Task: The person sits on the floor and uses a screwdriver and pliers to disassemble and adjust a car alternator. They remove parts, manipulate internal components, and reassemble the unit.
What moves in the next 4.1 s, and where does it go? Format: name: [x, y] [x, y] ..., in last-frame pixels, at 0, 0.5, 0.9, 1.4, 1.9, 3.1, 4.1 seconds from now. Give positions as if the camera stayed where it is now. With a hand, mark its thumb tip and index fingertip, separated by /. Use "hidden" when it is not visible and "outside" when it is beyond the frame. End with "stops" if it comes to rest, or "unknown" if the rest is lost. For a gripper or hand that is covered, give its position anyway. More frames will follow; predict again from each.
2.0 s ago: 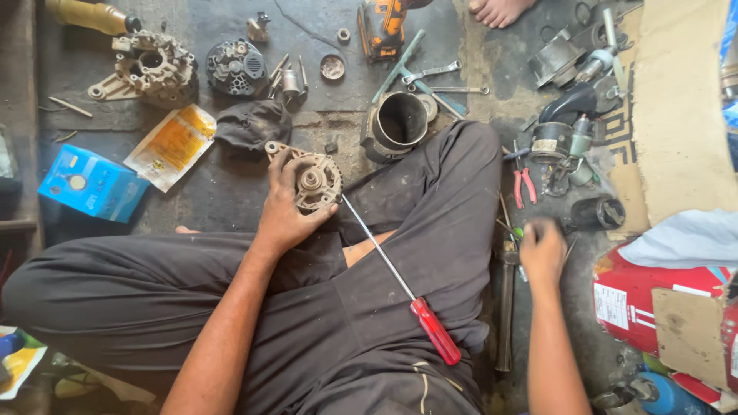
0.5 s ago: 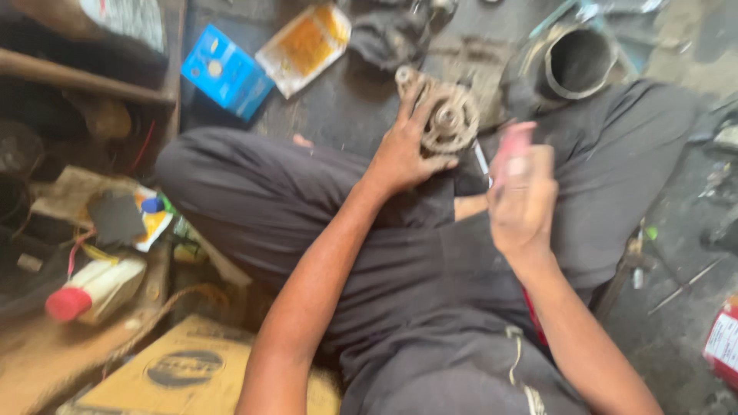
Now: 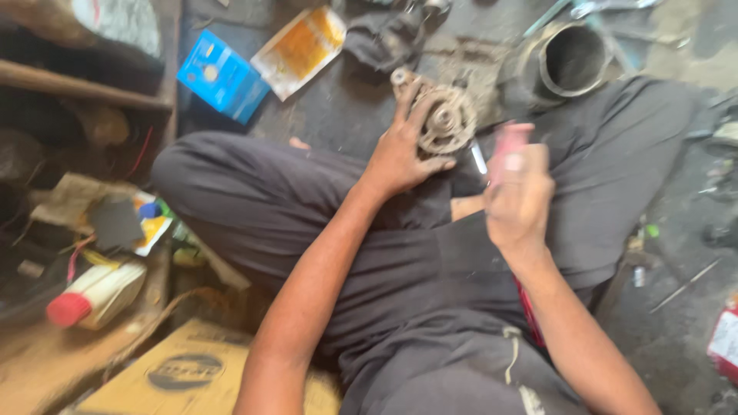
pink-handled needle-nose pliers: [510, 144] [523, 137] [472, 145] [475, 152] [477, 152] [520, 124] [515, 141]
left hand: [450, 167]/[439, 95] [442, 167]/[431, 100] [459, 153]/[416, 89] [464, 157]/[436, 78] [461, 152]/[429, 79] [468, 157]/[428, 82] [457, 169]/[427, 90]
right hand: [493, 159]/[503, 151] [517, 150]/[504, 161] [472, 177]/[465, 174] [483, 172]/[480, 163] [481, 167]/[484, 168] [527, 160]/[509, 177] [529, 176]/[495, 170]

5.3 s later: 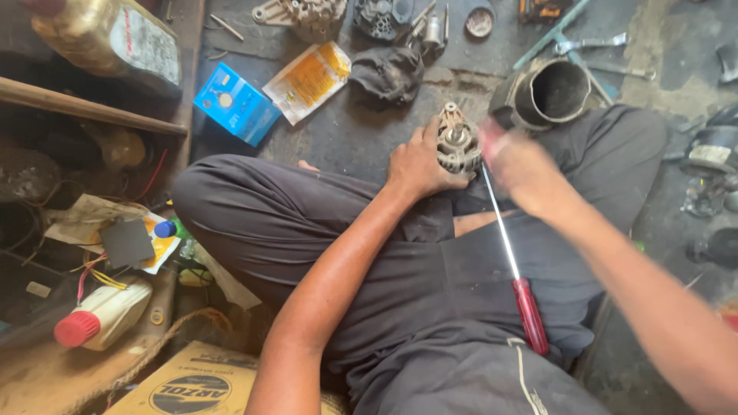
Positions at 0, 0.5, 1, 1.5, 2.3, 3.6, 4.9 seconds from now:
alternator with metal housing and shaft: [457, 145] [455, 149] [459, 142] [462, 143] [464, 147] [454, 122] [454, 122]
long red-handled screwdriver: [512, 262] [512, 262] [512, 262] [512, 262] [512, 262] [345, 77] [354, 75]
pink-handled needle-nose pliers: [490, 138] [495, 159] [504, 160] [498, 164] [498, 172] [510, 164] [504, 161]
left hand: [468, 183]/[432, 114] [470, 185]/[433, 115] [473, 183]/[434, 113] [472, 182]/[436, 113] [473, 179]/[446, 112] [245, 8]/[275, 12] [286, 3]/[287, 14]
right hand: [504, 148]/[500, 161] [510, 163]/[510, 182] [537, 153]/[522, 153] [515, 155]/[526, 159] [501, 167]/[509, 177] [515, 161]/[522, 170] [508, 161]/[512, 170]

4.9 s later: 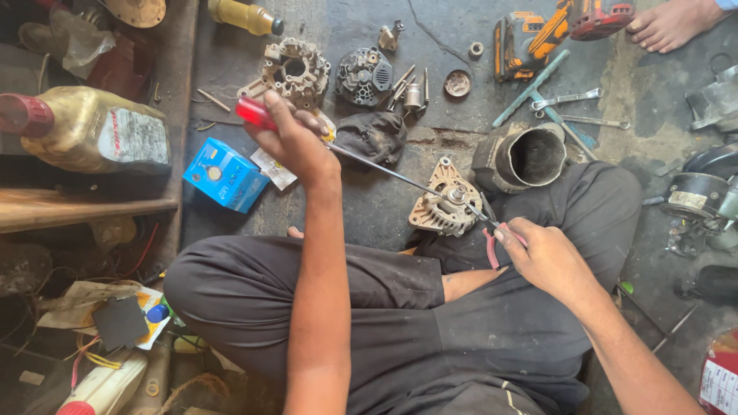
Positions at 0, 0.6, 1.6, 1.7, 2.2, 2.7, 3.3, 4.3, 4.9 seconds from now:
alternator with metal housing and shaft: [446, 203] [446, 203] [446, 203] [446, 203] [446, 203] [417, 202] [419, 204] [436, 201] [434, 209]
long red-handled screwdriver: [340, 151] [344, 123] [331, 158] [330, 155] [324, 162] [359, 178] [339, 157] [345, 167] [345, 167]
pink-handled needle-nose pliers: [495, 229] [488, 226] [489, 228] [490, 228] [484, 225] [464, 240] [466, 239] [470, 236] [464, 241]
small blue cardboard box: [226, 175] [226, 175] [226, 175] [226, 175] [226, 175] [250, 201] [260, 206] stops
yellow and white packet: [284, 159] [284, 159] [284, 159] [284, 159] [284, 159] [309, 141] [324, 157] stops
left hand: [266, 96]/[268, 100] [279, 52]/[276, 54] [255, 112]/[230, 114] [256, 112]/[231, 116] [252, 122]/[231, 128] [283, 142]/[266, 154] [367, 73]/[337, 46] [429, 228]/[451, 156] [438, 242]/[434, 173]
right hand: [499, 232]/[503, 237] [492, 230]/[496, 234] [493, 227]/[501, 236] [488, 228]/[499, 242] [479, 224]/[494, 242] [467, 242]/[478, 242] [464, 243]/[479, 253] [469, 258]/[465, 249] [464, 250]/[462, 252]

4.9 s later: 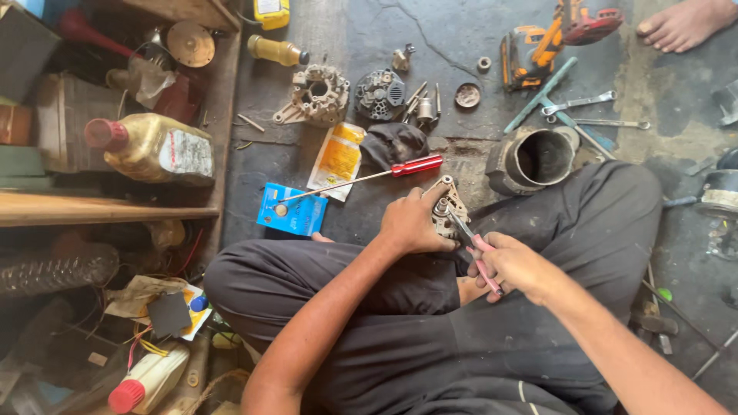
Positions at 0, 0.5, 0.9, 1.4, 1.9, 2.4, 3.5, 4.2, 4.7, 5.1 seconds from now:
alternator with metal housing and shaft: [445, 213] [442, 212] [438, 217] [449, 217] [460, 210] [455, 214] [452, 206] [479, 284] [484, 277] [487, 278]
pink-handled needle-nose pliers: [477, 246] [466, 242] [471, 236] [493, 222] [502, 214] [496, 227] [555, 255] [533, 362] stops
left hand: [452, 246]/[446, 182] [449, 246]/[442, 185] [448, 248]/[444, 186] [440, 243]/[466, 178] [463, 236]/[452, 187] [461, 235]/[450, 196] [466, 231]/[438, 209] [496, 326]/[496, 249] [499, 317]/[482, 240] [500, 312]/[489, 243]
right hand: [477, 253]/[477, 257] [464, 251]/[461, 261] [469, 241]/[470, 254] [486, 216]/[490, 234] [507, 216]/[503, 230] [496, 219]/[492, 238] [559, 269]/[571, 272] [481, 340]/[492, 210] [488, 324]/[511, 212] [483, 331]/[524, 220]

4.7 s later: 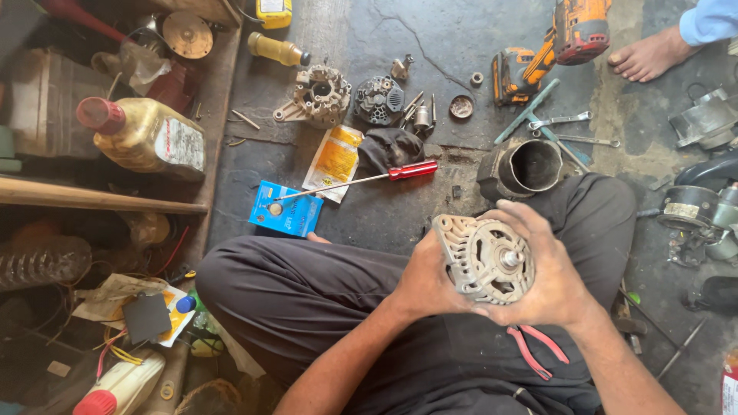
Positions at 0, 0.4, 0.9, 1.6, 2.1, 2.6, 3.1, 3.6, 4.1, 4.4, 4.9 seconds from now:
alternator with metal housing and shaft: [487, 259] [493, 261] [487, 266] [474, 274] [476, 273] [473, 249] [433, 218] [460, 230] [455, 228] [450, 217] [459, 185]
long red-handled screwdriver: [360, 181] [360, 181] [360, 181] [360, 181] [360, 181] [360, 181] [360, 181] [360, 181] [360, 181] [347, 172] [423, 176]
left hand: [495, 302]/[478, 230] [495, 298]/[485, 232] [490, 303]/[481, 237] [489, 301]/[478, 242] [485, 300]/[475, 246] [471, 272]/[467, 222] [426, 256]/[421, 181] [454, 264]/[452, 199] [458, 264]/[432, 199] [459, 255]/[433, 187] [372, 152]/[403, 146]
right hand: [485, 310]/[507, 203] [482, 315]/[521, 207] [470, 323]/[518, 210] [470, 328]/[496, 217] [465, 325]/[511, 215] [456, 291]/[500, 202] [432, 248]/[442, 176] [664, 287]/[677, 276] [487, 189]/[487, 170] [407, 163]/[399, 148] [465, 232]/[461, 229]

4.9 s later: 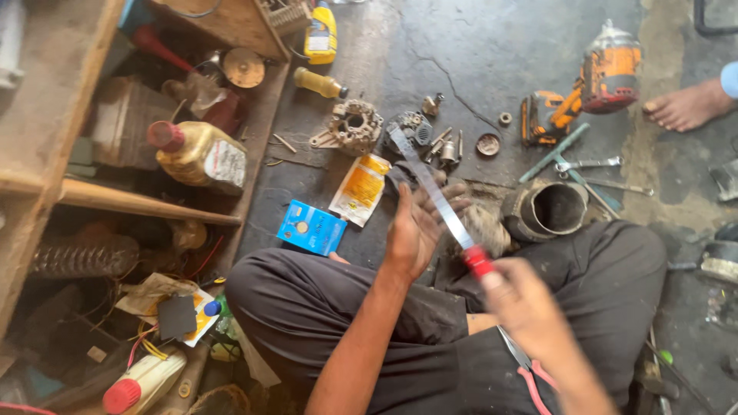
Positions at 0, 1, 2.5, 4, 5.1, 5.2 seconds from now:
alternator with metal housing and shaft: [482, 231] [482, 231] [486, 219] [464, 275] stops
long red-handled screwdriver: [450, 217] [457, 268] hidden [592, 305] [554, 276] [556, 279]
left hand: [402, 189]/[433, 185] [481, 226]/[452, 252] [503, 220]/[480, 185] [462, 307]/[453, 240] [470, 307]/[452, 241] [473, 305]/[452, 241]
right hand: [487, 277]/[484, 274] [538, 355]/[543, 320] [666, 295]/[697, 268] [736, 348]/[673, 330] [700, 292]/[632, 279] [712, 315]/[641, 297]

